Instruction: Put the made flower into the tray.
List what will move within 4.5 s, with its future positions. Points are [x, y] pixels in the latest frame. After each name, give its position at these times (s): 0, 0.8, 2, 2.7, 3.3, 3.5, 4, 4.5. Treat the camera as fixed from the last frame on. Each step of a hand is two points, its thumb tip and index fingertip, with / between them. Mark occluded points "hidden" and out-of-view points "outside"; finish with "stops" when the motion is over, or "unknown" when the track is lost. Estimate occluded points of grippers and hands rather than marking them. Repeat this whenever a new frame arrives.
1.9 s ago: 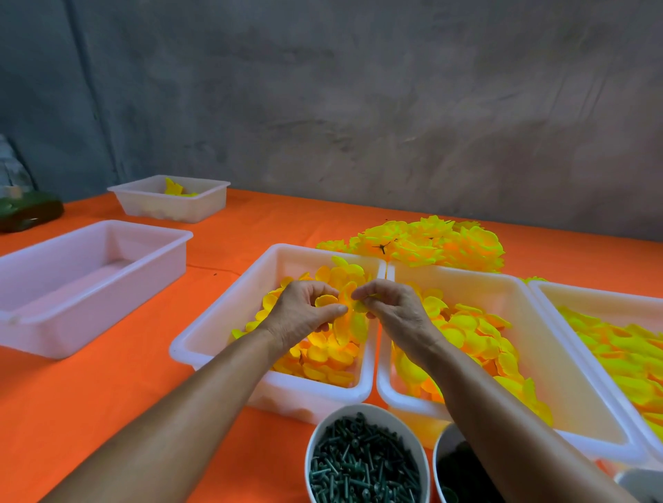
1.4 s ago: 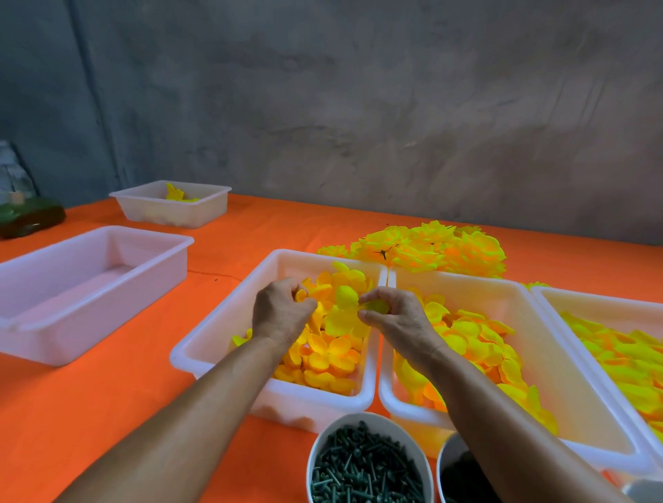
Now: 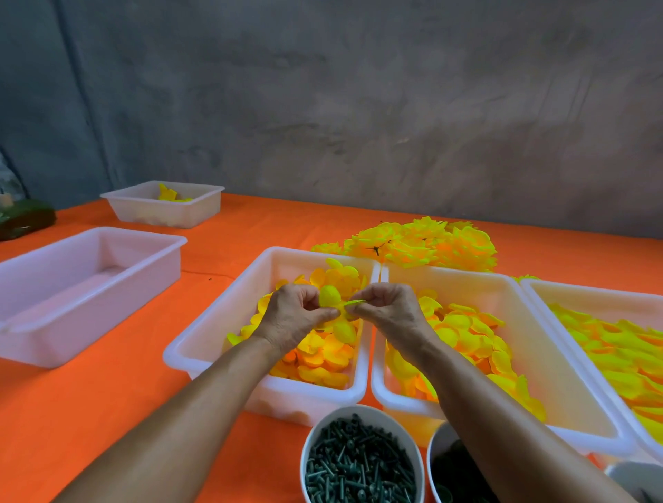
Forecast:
yellow-green four-lobed petal piece: hidden [422, 351] [419, 343] [432, 313] [435, 321] [440, 313] [450, 301] [446, 301]
left hand: [338, 310]/[322, 313] [328, 319]/[315, 325] [347, 288]/[333, 268] [424, 309]/[420, 297] [426, 307]/[414, 313] [426, 310]/[422, 311] [422, 308]/[420, 310] [430, 306]/[409, 313]
right hand: [346, 308]/[347, 305] [450, 301]/[443, 310] [429, 345]/[446, 354] [443, 316]/[457, 327] [447, 310]/[449, 318] [452, 305]/[462, 320] [455, 299]/[451, 305] [443, 311]/[449, 325]

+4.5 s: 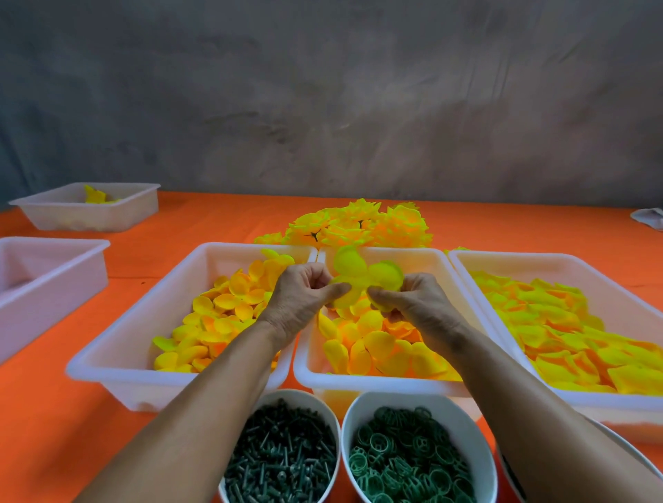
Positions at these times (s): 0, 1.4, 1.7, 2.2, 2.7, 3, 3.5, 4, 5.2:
yellow-green four-lobed petal piece: [364, 278] [411, 264] [411, 263] [399, 270] [365, 290] [359, 292] [353, 285] [358, 274] [356, 288]
left hand: [353, 285]/[334, 293] [380, 364]/[398, 315] [372, 360]/[381, 330] [361, 299]/[366, 283] [350, 293]/[352, 277] [345, 289]/[340, 289] [343, 272]/[329, 281] [342, 268]/[332, 286] [344, 265]/[339, 289]
right hand: [366, 288]/[370, 301] [413, 258]/[413, 273] [411, 259]/[411, 273] [397, 277]/[404, 282] [367, 292]/[370, 295] [363, 315]/[374, 322] [372, 266]/[366, 282] [370, 282]/[366, 279] [366, 283]/[358, 282]

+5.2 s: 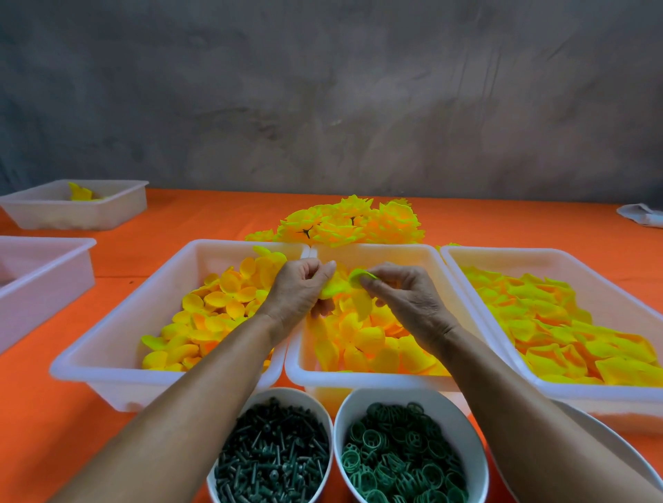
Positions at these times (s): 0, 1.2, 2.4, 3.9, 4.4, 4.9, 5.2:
yellow-green four-lobed petal piece: [348, 284] [337, 278] [365, 315] [353, 336] [352, 330] [354, 344] [354, 344]
yellow four-lobed petal piece: hidden hidden hidden hidden hidden [409, 294] [387, 302]
left hand: [336, 261]/[331, 286] [322, 288]/[328, 275] [345, 313]/[366, 285] [348, 313]/[360, 314] [347, 307]/[360, 306] [352, 316]/[366, 312] [358, 316]/[368, 313]
right hand: [358, 279]/[350, 278] [352, 344]/[372, 328] [397, 267]/[410, 257] [404, 363]/[379, 335] [414, 314]/[415, 323] [429, 275]/[410, 269] [406, 308]/[393, 291]

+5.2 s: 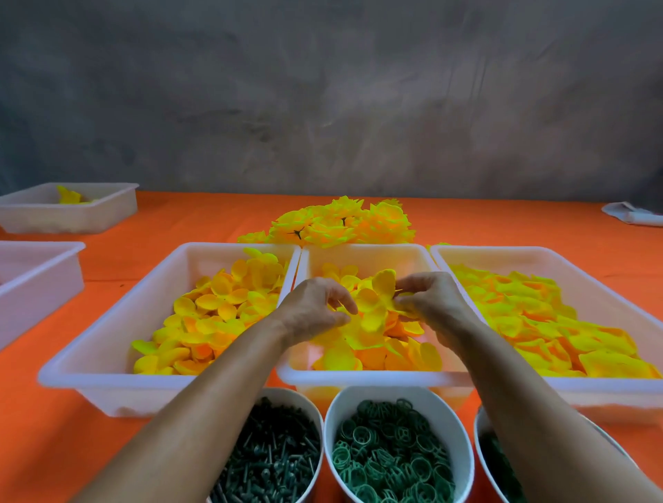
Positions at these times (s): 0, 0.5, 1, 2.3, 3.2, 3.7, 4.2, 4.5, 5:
yellow four-lobed petal piece: [377, 302] [366, 295] [366, 287] [360, 285] [350, 291] [346, 287] [361, 288] [360, 290] [351, 289]
golden four-lobed petal piece: hidden hidden hidden hidden [375, 276] [373, 281] [388, 274] [399, 277] [398, 277]
left hand: [348, 316]/[359, 313] [355, 291]/[347, 271] [346, 290]/[344, 291] [360, 286]/[353, 302] [332, 301]/[334, 293] [341, 285]/[351, 280] [347, 290]/[347, 291] [346, 290]/[348, 291] [336, 288]/[343, 286]
right hand: [396, 307]/[383, 290] [374, 293]/[377, 280] [379, 286]/[379, 286] [354, 298]/[381, 297] [389, 277]/[401, 285] [385, 276]/[396, 284] [405, 271]/[415, 280] [417, 269]/[425, 282] [419, 268]/[422, 280]

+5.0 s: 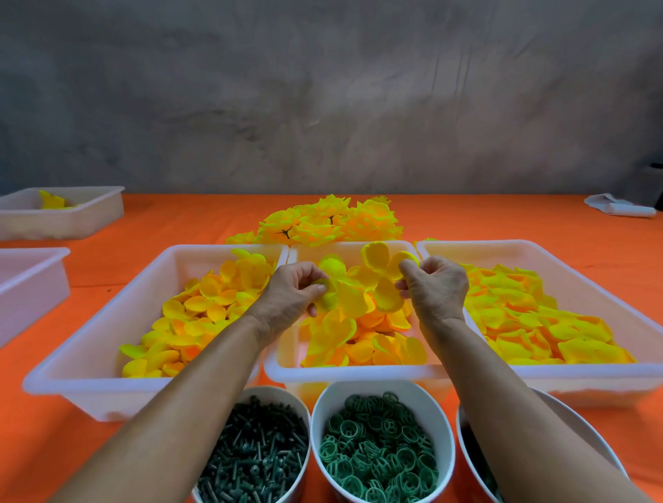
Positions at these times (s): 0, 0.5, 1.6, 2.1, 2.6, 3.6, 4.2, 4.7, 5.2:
yellow four-lobed petal piece: [338, 286] [330, 295] [339, 288] [343, 291] [345, 296] [350, 319] [358, 324] stops
golden four-lobed petal piece: [383, 274] [373, 275] [380, 311] hidden hidden hidden hidden hidden hidden
left hand: [323, 286]/[329, 284] [340, 284]/[337, 281] [338, 288]/[339, 279] [344, 292]/[339, 290] [340, 297]/[332, 296] [344, 313]/[344, 298] [342, 325]/[348, 316] [408, 295]/[411, 290] [462, 298]/[464, 297]
right hand: [403, 264]/[406, 276] [393, 265]/[399, 274] [388, 282]/[387, 266] [352, 281]/[354, 292] [356, 285]/[368, 299] [349, 307]/[362, 292] [381, 259]/[382, 266] [477, 283]/[478, 281] [507, 315]/[495, 296]

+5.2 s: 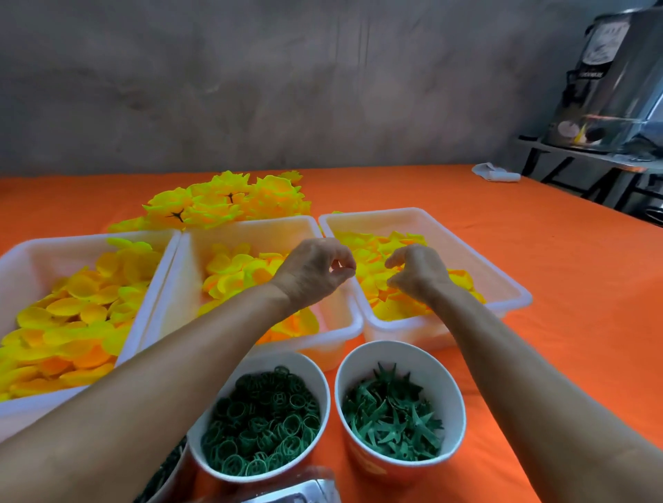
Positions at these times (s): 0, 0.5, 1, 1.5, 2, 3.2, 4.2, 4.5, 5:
stack of large yellow petals: hidden hidden [384, 278] [386, 254] [381, 249] [375, 250] [385, 244] [404, 238] [404, 217]
large yellow-green petal piece: hidden hidden hidden hidden hidden hidden [352, 238] [362, 248] [374, 268]
left hand: [350, 266]/[351, 265] [358, 262]/[349, 267] [354, 258]/[348, 266] [354, 258]/[348, 263] [358, 253]/[344, 227] [362, 250]/[342, 256] [335, 236]/[332, 239] [341, 244]/[338, 248] [349, 267]/[350, 269]
right hand: [394, 277]/[385, 261] [387, 283]/[379, 271] [389, 275]/[379, 261] [393, 255]/[395, 228] [382, 240]/[389, 233] [375, 235]/[381, 225] [380, 238]/[393, 224] [405, 232]/[421, 224] [410, 230]/[416, 216]

